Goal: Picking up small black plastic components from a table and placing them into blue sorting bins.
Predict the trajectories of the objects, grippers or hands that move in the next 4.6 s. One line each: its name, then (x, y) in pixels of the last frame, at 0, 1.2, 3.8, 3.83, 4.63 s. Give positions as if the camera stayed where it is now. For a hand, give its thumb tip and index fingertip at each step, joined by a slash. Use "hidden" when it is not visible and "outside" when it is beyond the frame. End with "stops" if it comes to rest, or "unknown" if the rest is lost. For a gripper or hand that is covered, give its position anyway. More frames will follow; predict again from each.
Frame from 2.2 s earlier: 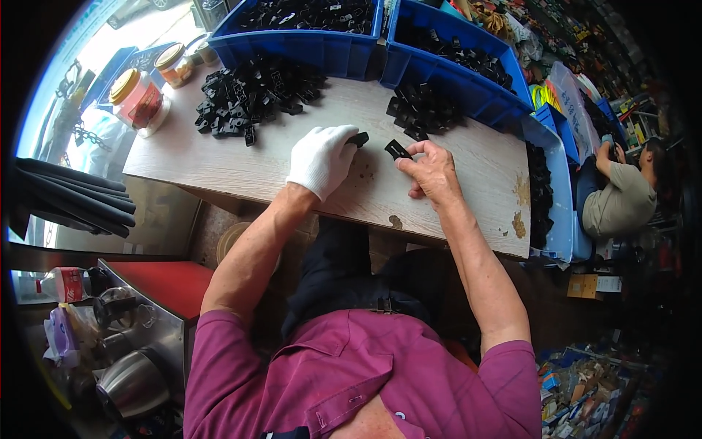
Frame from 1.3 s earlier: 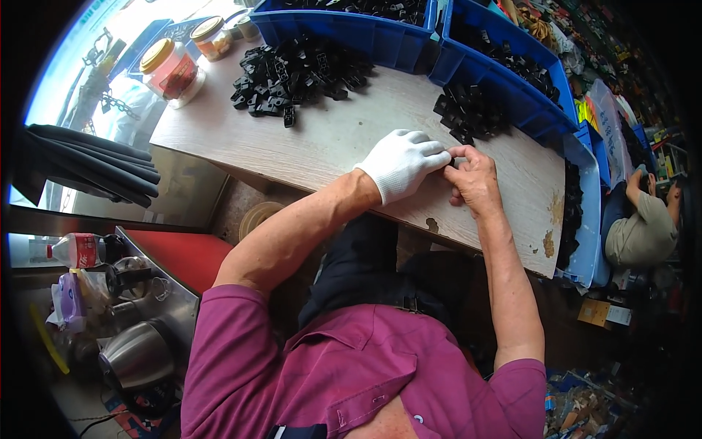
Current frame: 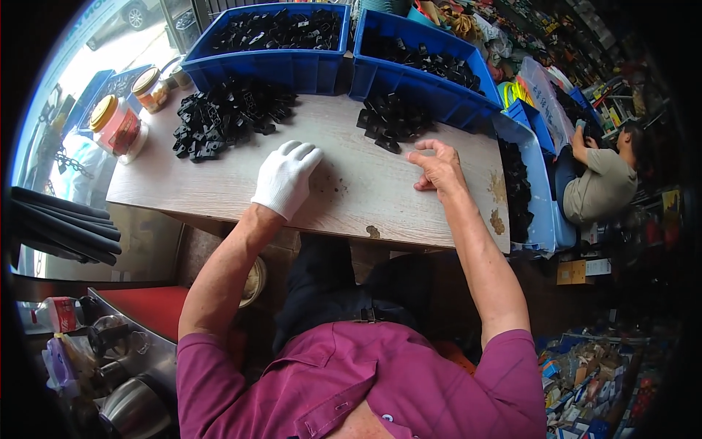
left hand: (303, 166)/(317, 154) (363, 166)/(369, 148) (360, 177)/(370, 165) (359, 177)/(369, 165) (235, 158)/(240, 145)
right hand: (407, 153)/(415, 146) (385, 154)/(389, 166) (376, 178)/(373, 166) (375, 178)/(372, 166) (374, 171)/(382, 166)

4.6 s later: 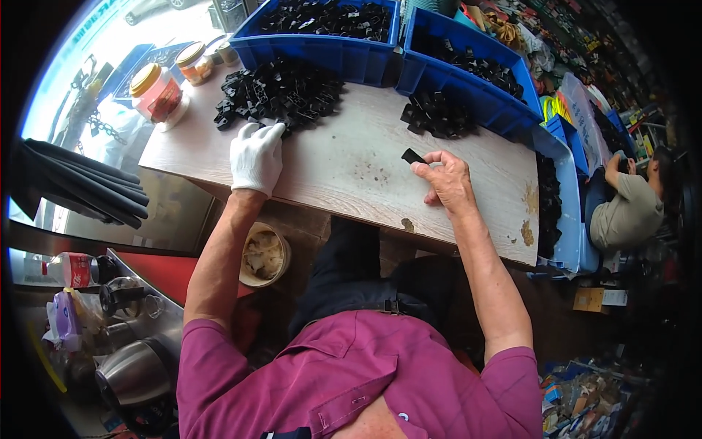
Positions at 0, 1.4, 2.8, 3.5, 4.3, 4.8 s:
black rectangular plastic housing: hidden (428, 129) (443, 161) (430, 158) (427, 149) (436, 166)
left hand: (276, 137)/(282, 125) (334, 157)/(339, 144) (418, 162)/(436, 155) (417, 149)/(426, 137) (421, 143)/(421, 143) (431, 153)/(429, 150)
right hand: (414, 166)/(422, 163) (430, 137)/(436, 137) (432, 169)/(430, 158) (429, 167)/(431, 160) (483, 157)/(487, 150) (437, 157)/(436, 158)

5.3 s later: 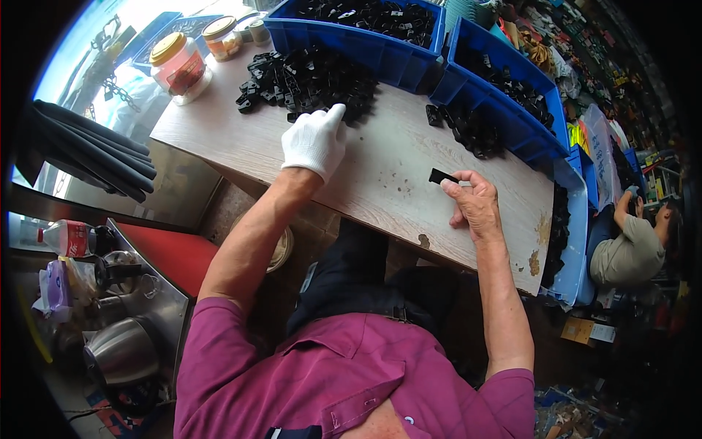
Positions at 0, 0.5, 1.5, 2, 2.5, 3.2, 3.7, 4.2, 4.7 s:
black rectangular plastic housing: (442, 177) (444, 176) (444, 177) (440, 178) (444, 181) (445, 185) (441, 176) (480, 175) hidden
black plastic clip insert: hidden (323, 113) (351, 134) (420, 161) (440, 175) hidden hidden hidden hidden
black plastic clip insert: hidden (369, 128) (369, 128) (369, 128) (369, 128) (369, 128) (375, 131) (389, 131) (396, 133)
left hand: (344, 126)/(346, 112) (309, 112)/(317, 97) (339, 140)/(343, 131) (407, 163)/(417, 152) (430, 173)/(444, 168) (425, 190)/(437, 180) (369, 135)/(374, 123) (382, 126)/(372, 130) (376, 143)/(397, 135)
right hand: (444, 182)/(449, 179) (445, 180)/(451, 180) (443, 182)/(450, 179) (440, 185)/(446, 179) (438, 188)/(446, 182) (438, 192)/(440, 181) (438, 185)/(446, 182) (484, 180)/(487, 182) (508, 171)/(512, 166)

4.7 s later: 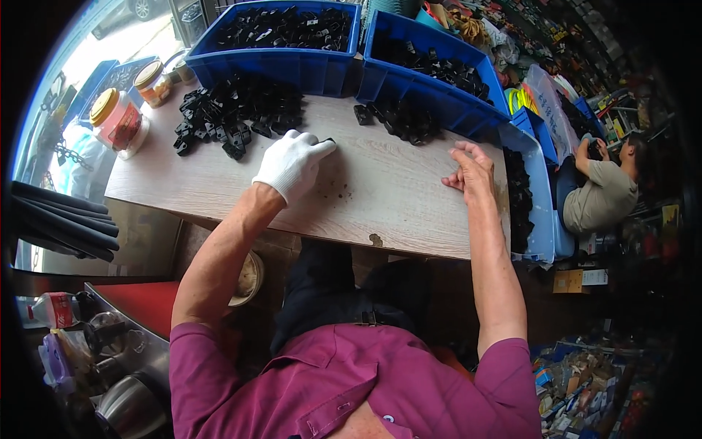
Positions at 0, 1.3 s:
black plastic clip insert: (329, 142) (371, 154)
left hand: (312, 155)/(331, 143) (363, 161)/(371, 149)
right hand: (453, 150)/(456, 145) (412, 164)/(419, 157)

